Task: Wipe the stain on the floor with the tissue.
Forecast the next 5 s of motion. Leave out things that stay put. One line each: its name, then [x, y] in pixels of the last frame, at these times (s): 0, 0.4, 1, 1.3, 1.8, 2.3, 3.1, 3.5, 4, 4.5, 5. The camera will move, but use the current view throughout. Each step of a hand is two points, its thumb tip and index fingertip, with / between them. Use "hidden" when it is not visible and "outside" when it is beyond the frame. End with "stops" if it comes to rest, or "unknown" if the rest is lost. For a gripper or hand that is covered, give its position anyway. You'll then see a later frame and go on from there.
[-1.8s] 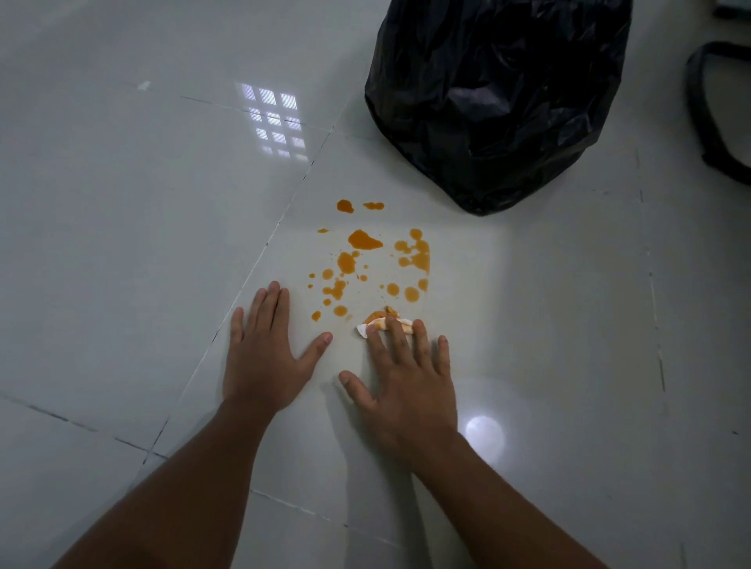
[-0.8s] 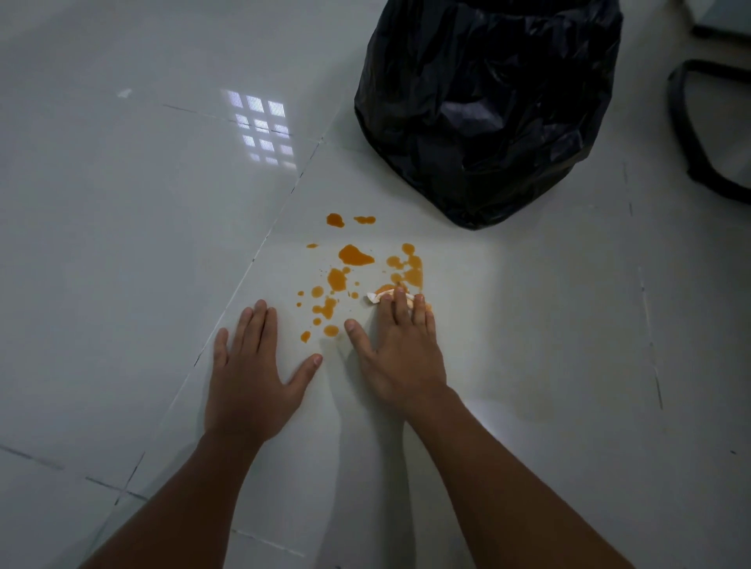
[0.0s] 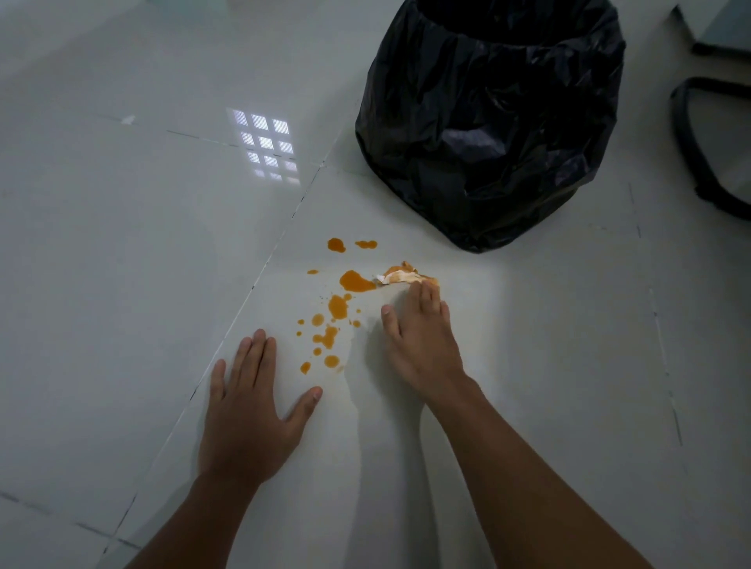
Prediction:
stained crumpled tissue: [404, 276] [399, 272] [397, 246] [376, 241] [343, 232] [323, 244] [294, 265] [280, 299] [280, 360] [305, 386] [306, 389]
left hand: [312, 390]/[266, 342] [310, 390]/[267, 344] [305, 385]/[268, 346] [307, 385]/[264, 343] [306, 389]/[250, 351] [308, 388]/[253, 352] [312, 386]/[254, 352] [329, 407]/[254, 351] [308, 436]/[243, 346] stops
right hand: [389, 307]/[416, 279] [386, 286]/[417, 266] [359, 274]/[387, 248] [367, 263]/[382, 234] [343, 251]/[344, 226] [327, 256]/[321, 238] [302, 296]/[301, 259] [296, 334]/[286, 295] [304, 401]/[285, 352] [328, 360]/[322, 336] [306, 413]/[304, 406]

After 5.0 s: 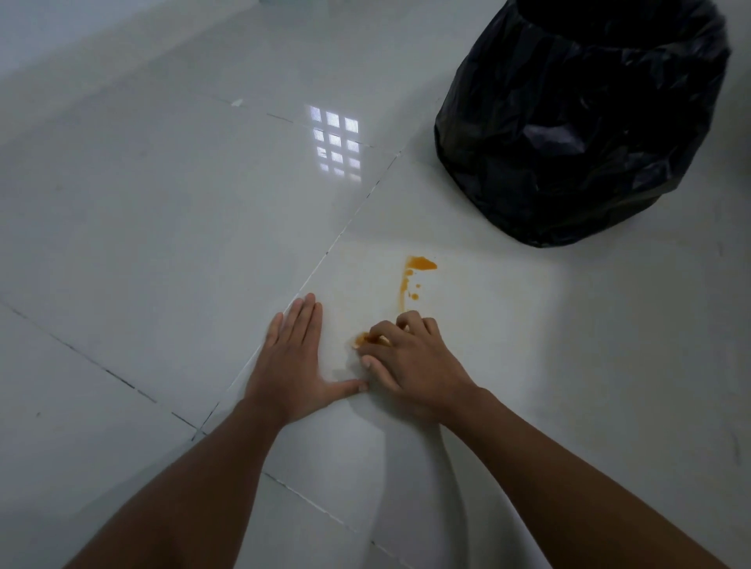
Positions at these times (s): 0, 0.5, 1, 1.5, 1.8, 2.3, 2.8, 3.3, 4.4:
stained crumpled tissue: [367, 340] [385, 342] [399, 327] [398, 327] [369, 327] [413, 334] [348, 348] [390, 299] [414, 266]
right hand: [367, 358]/[363, 356] [375, 337]/[389, 322] [407, 344]/[392, 330] [399, 331]/[390, 318] [384, 334]/[366, 326] [428, 341]/[405, 330] [351, 350]/[347, 357] [402, 302]/[389, 295] [434, 265]/[414, 255]

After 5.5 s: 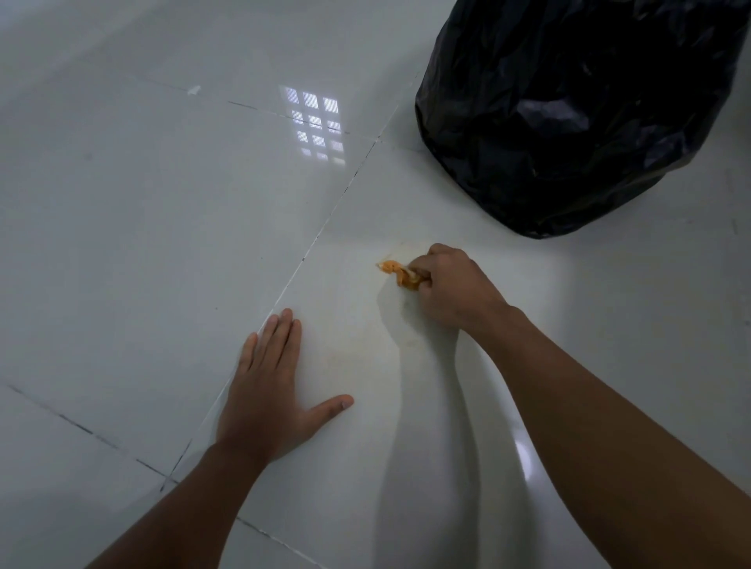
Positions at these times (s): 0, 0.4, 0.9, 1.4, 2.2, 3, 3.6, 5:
stained crumpled tissue: [401, 275] [397, 279] [424, 254] [390, 287] [386, 314] [321, 385] [350, 377] [433, 338]
left hand: [347, 395]/[295, 324] [348, 398]/[294, 322] [346, 397]/[293, 323] [348, 397]/[293, 323] [351, 410]/[293, 321] [330, 435]/[278, 332] [329, 431]/[280, 334] [332, 443]/[280, 333]
right hand: [429, 277]/[411, 279] [410, 286]/[388, 283] [432, 248]/[423, 248] [396, 287]/[384, 289] [394, 315]/[383, 299] [318, 386]/[313, 380] [354, 380]/[346, 374] [454, 333]/[440, 310]

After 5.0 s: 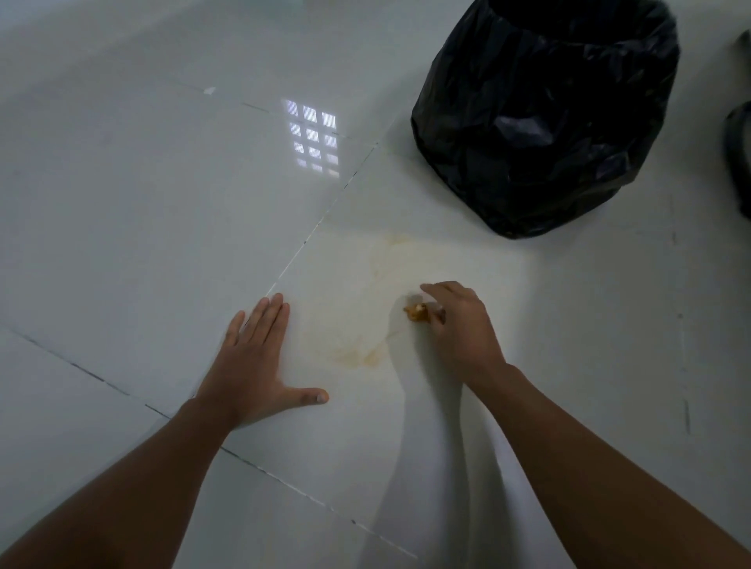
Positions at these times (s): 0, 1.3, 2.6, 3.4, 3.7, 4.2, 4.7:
stained crumpled tissue: [418, 312] [421, 315] [430, 227] hidden hidden hidden [406, 244]
right hand: [436, 308]/[425, 288] [429, 319]/[420, 316] [386, 249]/[417, 216] [378, 252]/[403, 216] [357, 311]/[357, 270] [350, 256]/[367, 224] [396, 266]/[403, 235]

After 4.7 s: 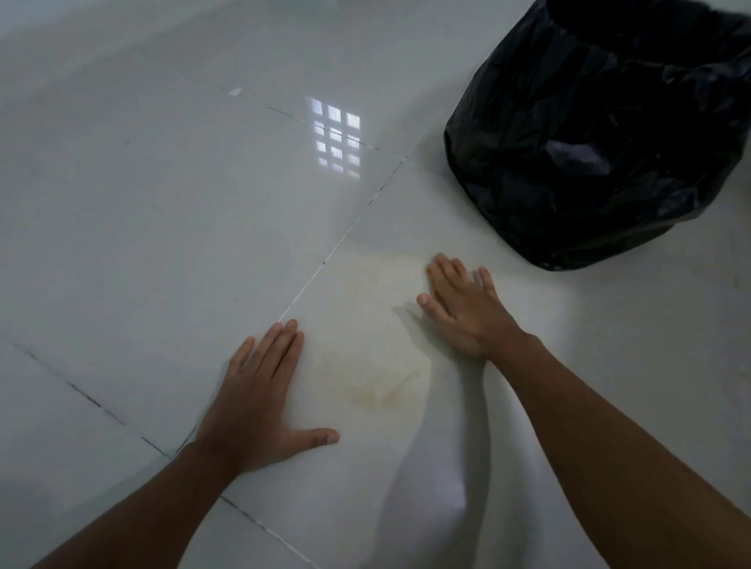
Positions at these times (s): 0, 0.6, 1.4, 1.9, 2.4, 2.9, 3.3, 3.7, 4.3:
stained crumpled tissue: [434, 273] [391, 321] hidden hidden [402, 376] [348, 384] [322, 393] [413, 372] [438, 372]
left hand: [337, 434]/[298, 341] [337, 434]/[298, 343] [337, 435]/[294, 337] [336, 438]/[292, 333] [336, 441]/[291, 327] [328, 449]/[285, 336] stops
right hand: [422, 299]/[430, 262] [387, 344]/[385, 299] [341, 340]/[337, 290] [352, 434]/[328, 382] [416, 433]/[403, 379] [364, 435]/[341, 383] [333, 434]/[315, 391] [418, 412]/[402, 370] [444, 384]/[430, 356]

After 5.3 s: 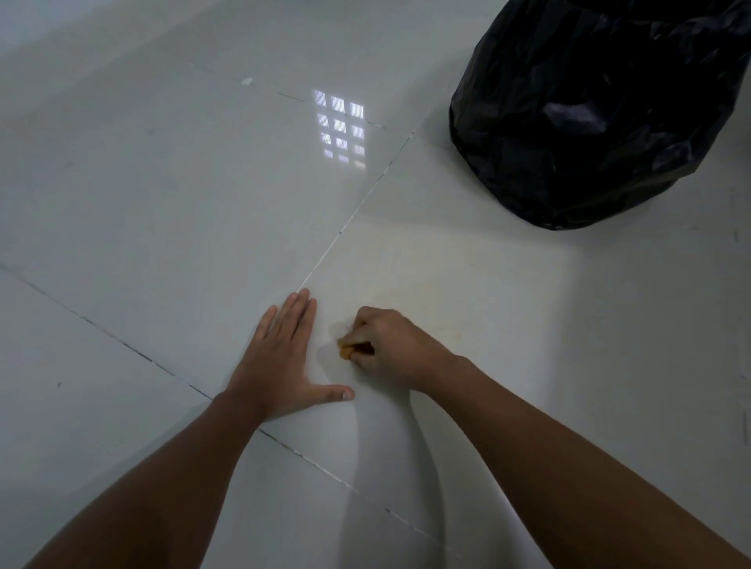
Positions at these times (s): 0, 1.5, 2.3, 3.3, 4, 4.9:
stained crumpled tissue: [349, 351] [448, 343] [430, 303] [419, 259] [481, 240] [345, 334]
right hand: [354, 352]/[344, 350] [451, 350]/[441, 341] [427, 309]/[425, 301] [420, 260]/[415, 265] [485, 238]/[480, 247] [344, 336]/[333, 326]

